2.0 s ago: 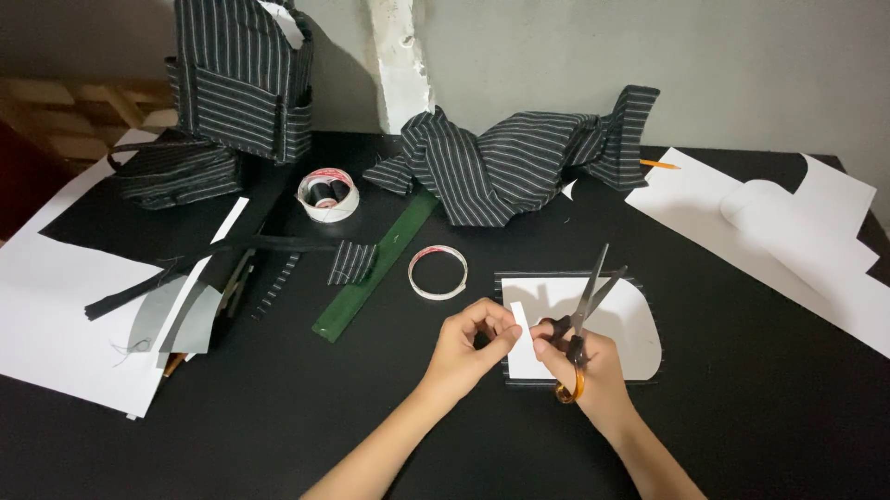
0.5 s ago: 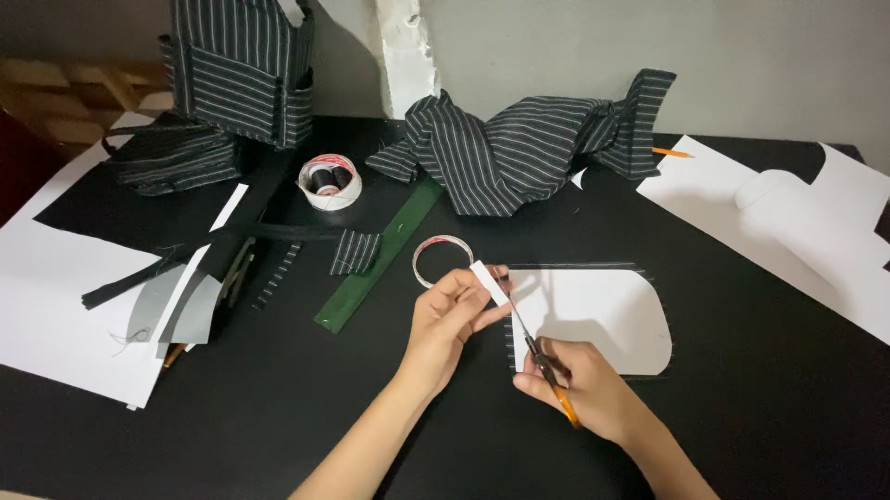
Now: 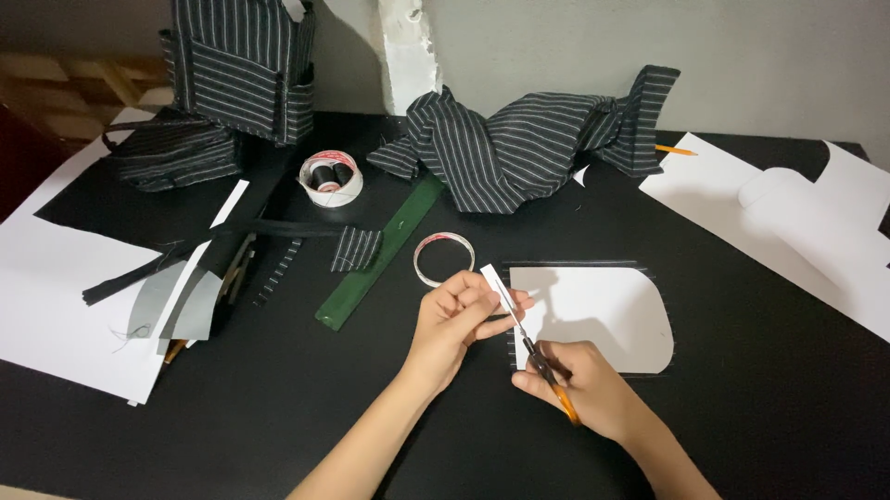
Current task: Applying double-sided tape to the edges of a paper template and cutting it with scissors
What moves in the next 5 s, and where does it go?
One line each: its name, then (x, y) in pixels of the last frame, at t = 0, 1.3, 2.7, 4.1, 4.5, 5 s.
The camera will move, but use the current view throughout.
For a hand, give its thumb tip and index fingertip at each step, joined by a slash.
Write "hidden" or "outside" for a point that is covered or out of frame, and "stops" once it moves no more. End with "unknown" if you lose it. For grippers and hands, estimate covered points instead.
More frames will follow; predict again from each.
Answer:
orange-handled scissors: (533, 351) (533, 351) (533, 348) (552, 332) (695, 283) (695, 283)
white double-sided tape strip: (498, 287) (494, 286) (497, 283) (450, 270) (495, 288) (536, 327)
left hand: (495, 295)/(497, 300) (492, 293)/(495, 301) (475, 278)/(484, 275) (431, 264)/(434, 269) (480, 283)/(481, 293) (531, 325)/(530, 330)
right hand: (516, 381)/(538, 387) (511, 373)/(558, 391) (511, 380)/(561, 389) (534, 363)/(554, 365) (689, 316)/(725, 304) (554, 336)/(542, 326)

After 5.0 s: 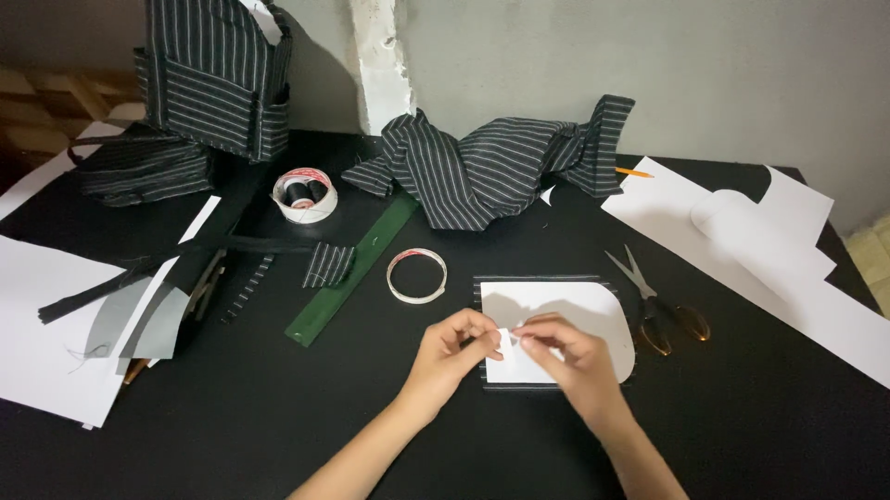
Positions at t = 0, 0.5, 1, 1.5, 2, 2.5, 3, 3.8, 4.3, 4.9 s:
arched white paper template on pinstriped fabric: (558, 332) (558, 332) (558, 332) (558, 332) (555, 330) (560, 335) (557, 339) (559, 388) (553, 377) (546, 375)
white double-sided tape strip: (505, 337) (509, 365) (514, 385) (526, 321) (585, 311) (673, 305) (699, 279) (605, 299) (559, 256) (519, 299)
white double-sided tape strip: hidden hidden (537, 329) (564, 276) (609, 273) hidden hidden (652, 273) (608, 232) (559, 248)
left hand: (499, 336)/(498, 340) (507, 351)/(508, 354) (515, 367)/(517, 369) (495, 343)/(517, 322) (481, 338)/(486, 297) (519, 335)/(530, 301) (513, 318)/(511, 279) (554, 393)/(555, 359) (536, 365)/(552, 342) (537, 355)/(527, 316)
right hand: (522, 346)/(511, 337) (516, 350)/(512, 355) (537, 331)/(536, 329) (532, 335)/(557, 281) (582, 312)/(573, 313) (651, 295)/(713, 270) (679, 296)/(750, 269) (620, 307)/(651, 270) (587, 268)/(611, 232) (532, 295)/(563, 244)

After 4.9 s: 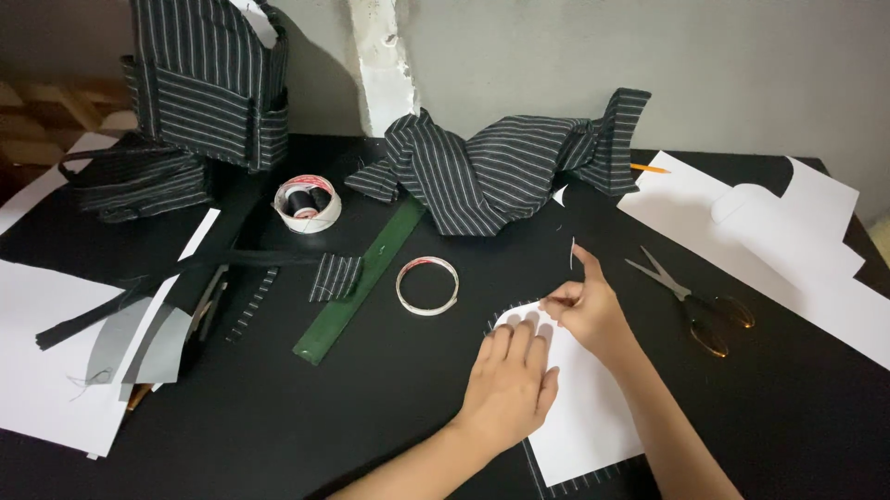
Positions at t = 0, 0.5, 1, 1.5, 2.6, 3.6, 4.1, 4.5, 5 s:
arched white paper template on pinstriped fabric: (566, 392) (569, 391) (569, 391) (569, 391) (573, 389) (540, 379) stops
white double-sided tape strip: (573, 253) (566, 254) (556, 235) (581, 233) (655, 306) (598, 336) (593, 341) stops
left hand: (555, 370)/(543, 329) (555, 371)/(540, 323) (556, 369)/(536, 318) (557, 371)/(528, 331) (592, 445)/(610, 412) (576, 395)/(581, 367) (575, 394)/(588, 360) (572, 396)/(593, 362) (570, 395)/(594, 365)
right hand: (546, 303)/(576, 248) (545, 304)/(565, 250) (530, 304)/(558, 235) (546, 302)/(590, 236) (660, 314)/(650, 292) (643, 304)/(595, 335) (635, 312)/(591, 349) stops

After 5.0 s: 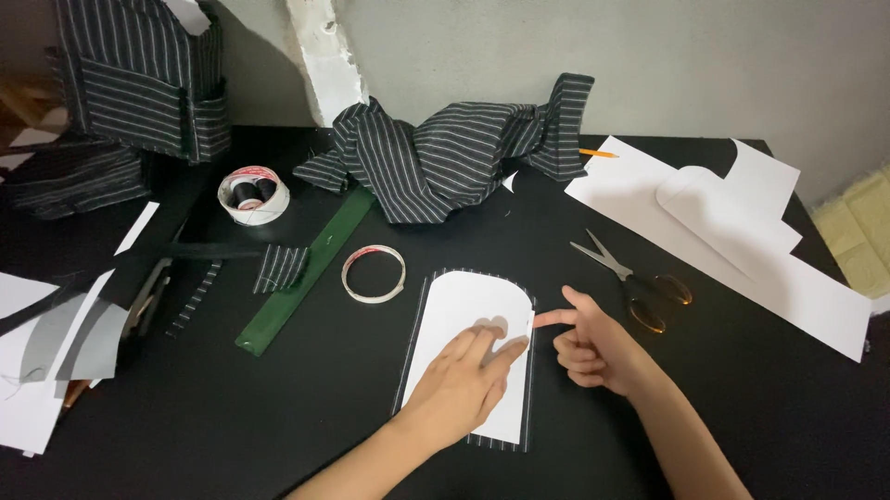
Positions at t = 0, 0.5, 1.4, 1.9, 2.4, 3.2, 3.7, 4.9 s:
orange-handled scissors: (627, 278) (627, 278) (627, 278) (627, 278) (627, 278) (627, 278) (627, 278) (541, 310)
thin double-sided tape roll: (373, 274) (373, 274) (373, 274) (373, 274) (373, 274) (382, 262) (441, 305) (411, 279)
left hand: (500, 373)/(523, 343) (500, 371)/(521, 346) (503, 378)/(520, 345) (499, 380)/(520, 343) (498, 382)/(520, 346) (386, 293)/(384, 294) (461, 347)/(456, 336) (409, 321)/(428, 308)
right hand: (563, 289)/(532, 329) (561, 289)/(528, 326) (525, 325)/(525, 328) (524, 325)/(531, 322) (526, 306)/(534, 312) (563, 312)/(539, 286) (480, 342)/(476, 319) (517, 342)/(531, 327)

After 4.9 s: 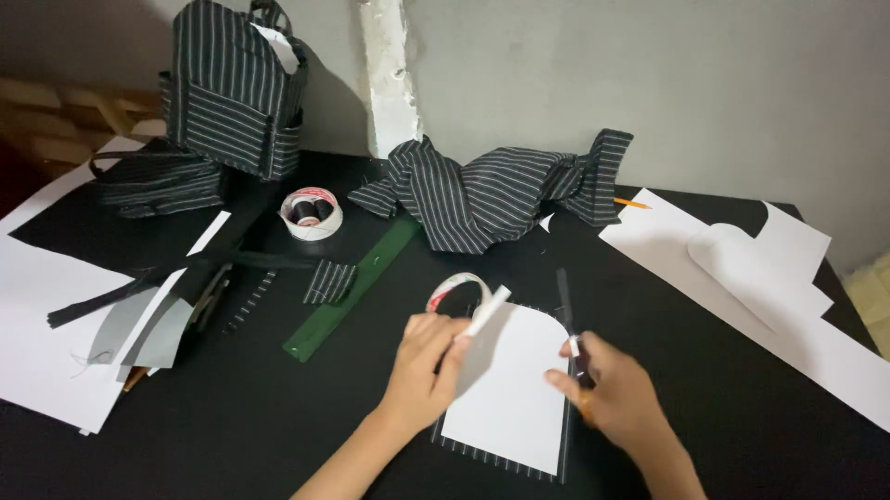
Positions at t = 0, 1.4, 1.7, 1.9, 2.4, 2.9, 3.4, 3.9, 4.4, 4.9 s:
orange-handled scissors: (574, 347) (611, 337) (606, 333) (601, 337) (632, 336) (577, 394) (567, 385) (621, 346) (594, 355) (519, 393)
thin double-sided tape roll: (459, 304) (455, 296) (509, 341) (509, 339) (408, 300) stops
short white double-sided tape strip: (488, 308) (475, 313) (549, 347) (549, 356) (568, 333) (522, 383) (519, 384) (480, 335) stops
left hand: (462, 341)/(478, 332) (454, 336)/(466, 332) (501, 384)/(516, 375) (499, 384)/(517, 377) (455, 336)/(459, 313) (521, 386)/(524, 400) (518, 382)/(520, 382) (472, 347)/(478, 344) (477, 342)/(457, 299) (478, 345)/(459, 307)
right hand: (550, 376)/(564, 362) (571, 350)/(559, 343) (585, 351)/(555, 345) (552, 363)/(565, 384) (584, 351)/(611, 379) (531, 379)/(543, 361) (527, 378)/(548, 350) (580, 345)/(577, 338) (568, 369)/(546, 387) (492, 422)/(516, 430)

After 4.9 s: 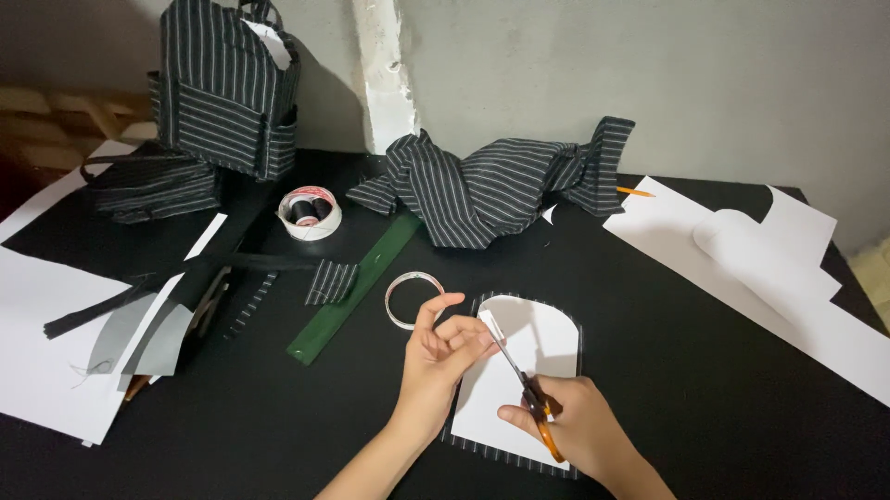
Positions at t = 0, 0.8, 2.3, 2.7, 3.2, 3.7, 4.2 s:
orange-handled scissors: (527, 385) (525, 384) (668, 313) stops
short white double-sided tape strip: (491, 325) (490, 327) (528, 388) (526, 387) (581, 325) (495, 316) (482, 319)
left hand: (485, 338)/(464, 301) (486, 339)/(461, 312) (502, 399)/(514, 384) (498, 395)/(516, 378) outside unknown
right hand: (502, 415)/(526, 422) (498, 413)/(541, 430) (565, 371)/(554, 358) (535, 392)/(535, 396) (589, 332)/(585, 340) (503, 312)/(500, 316) (491, 315)/(488, 323)

